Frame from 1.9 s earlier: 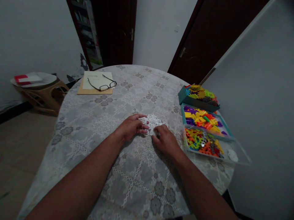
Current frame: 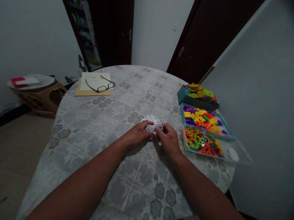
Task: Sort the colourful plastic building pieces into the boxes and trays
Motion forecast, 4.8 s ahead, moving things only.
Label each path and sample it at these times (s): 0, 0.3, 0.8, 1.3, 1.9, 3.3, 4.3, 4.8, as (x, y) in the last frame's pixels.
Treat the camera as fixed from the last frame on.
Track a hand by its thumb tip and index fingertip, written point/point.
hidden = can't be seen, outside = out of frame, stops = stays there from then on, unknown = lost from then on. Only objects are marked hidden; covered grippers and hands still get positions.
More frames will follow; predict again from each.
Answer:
bunch of white plastic pieces: (151, 128) (152, 127) (151, 127) (155, 126) (163, 128) hidden (235, 151) (235, 151)
left hand: (155, 135)/(156, 125) (153, 132)/(155, 124) (152, 132)/(154, 123) (156, 131)/(156, 121) (157, 134)/(156, 119) (137, 113)/(135, 111) (144, 126)/(146, 123) (152, 128)/(153, 121)
right hand: (155, 128)/(155, 128) (154, 129)/(154, 130) (154, 130)/(152, 130) (154, 131)/(155, 126) (149, 134)/(147, 127) (227, 146)/(221, 142) (162, 130)/(161, 126) (158, 127)/(158, 129)

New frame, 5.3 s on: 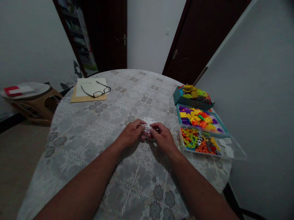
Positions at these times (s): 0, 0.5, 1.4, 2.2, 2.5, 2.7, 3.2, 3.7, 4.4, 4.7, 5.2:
bunch of white plastic pieces: (147, 128) (142, 125) (147, 130) (141, 127) (142, 126) (145, 127) (147, 128) (141, 124) stops
left hand: (147, 126)/(148, 126) (143, 125)/(143, 122) (148, 132)/(148, 125) (141, 126)/(143, 122) (142, 126)/(143, 122) (145, 128)/(145, 123) (151, 129)/(151, 125) (142, 125)/(143, 119) (143, 129)/(144, 122) stops
right hand: (150, 129)/(150, 127) (155, 134)/(153, 131) (151, 132)/(149, 128) (150, 136)/(150, 133) (153, 130)/(154, 136) (152, 129)/(147, 131) (149, 129)/(149, 131) (159, 127)/(156, 125) (159, 132)/(159, 128) (160, 132)/(160, 129) (157, 136)/(156, 134)

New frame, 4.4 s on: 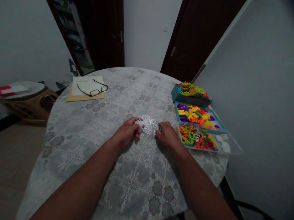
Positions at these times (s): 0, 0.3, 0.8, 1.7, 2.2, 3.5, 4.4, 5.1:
bunch of white plastic pieces: (140, 123) (141, 124) (142, 123) (146, 127) (149, 127) (223, 138) hidden (225, 140)
left hand: (142, 127)/(143, 121) (143, 129)/(144, 121) (143, 127)/(143, 121) (146, 132)/(150, 123) (151, 131)/(148, 119) unknown
right hand: (158, 130)/(157, 126) (158, 130)/(159, 127) (156, 134)/(155, 132) (148, 131)/(147, 123) (144, 132)/(145, 128) (220, 143)/(220, 137) (217, 132)/(215, 132) (143, 128)/(145, 122)

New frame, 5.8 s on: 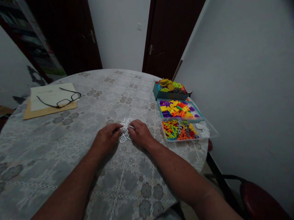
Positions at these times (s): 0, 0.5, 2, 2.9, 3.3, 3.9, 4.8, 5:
bunch of white plastic pieces: (124, 130) (121, 130) (122, 128) (124, 133) (124, 130) (123, 131) (116, 132) (118, 132)
left hand: (122, 130)/(123, 127) (121, 126)/(118, 124) (122, 124)/(120, 127) (124, 135)/(128, 128) (125, 132)/(127, 127) (123, 133)/(126, 127) (118, 129)/(119, 122) (120, 129)/(120, 123)
right hand: (129, 128)/(128, 128) (123, 127)/(120, 126) (124, 128)/(122, 123) (124, 127)/(123, 127) (128, 126)/(123, 124) (127, 130)/(121, 127) (113, 142)/(109, 139) (117, 138)/(114, 137)

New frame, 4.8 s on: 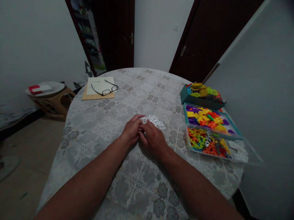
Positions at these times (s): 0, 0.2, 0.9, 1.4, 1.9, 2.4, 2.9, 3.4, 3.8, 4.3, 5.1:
bunch of white plastic pieces: (143, 125) (144, 125) (152, 122) (215, 126) (239, 144) (238, 149) stops
bunch of white plastic pieces: hidden hidden hidden hidden hidden hidden hidden hidden (141, 128) (140, 122) (140, 119)
left hand: (146, 122)/(146, 117) (147, 123)/(147, 117) (154, 125)/(152, 114) (151, 121)/(148, 115) (147, 120)/(144, 119) (145, 123)/(145, 119) (143, 135)/(146, 125) (142, 133)/(143, 127) (141, 132)/(141, 130) (144, 124)/(145, 124) (142, 121)/(143, 115)
right hand: (139, 133)/(137, 129) (143, 130)/(141, 129) (151, 122)/(151, 118) (213, 128)/(211, 124) (249, 150)/(244, 146) (212, 145)/(206, 142) (160, 127)/(159, 122) (156, 127)/(157, 122) (156, 127)/(157, 121) (154, 126)/(154, 127) (153, 136)/(152, 133)

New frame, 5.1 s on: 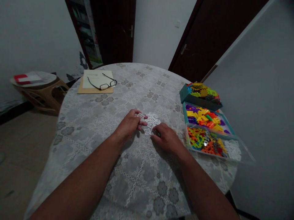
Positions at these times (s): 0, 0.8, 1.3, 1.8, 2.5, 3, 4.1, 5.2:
bunch of white plastic pieces: (141, 117) (145, 120) (148, 122) (145, 119) (147, 120) (147, 121) (146, 120) (151, 124)
left hand: (143, 119)/(143, 113) (147, 122)/(149, 119) (148, 123)/(152, 120) (146, 122)/(149, 117) (149, 122)/(149, 118) (149, 123)/(150, 119) (147, 123)/(150, 116) (152, 127)/(155, 122)
right hand: (153, 134)/(152, 131) (155, 124)/(153, 126) (156, 124)/(154, 125) (156, 128)/(157, 126) (157, 129)/(158, 126) (159, 124)/(157, 125) (159, 128)/(160, 124) (155, 126)/(152, 122)

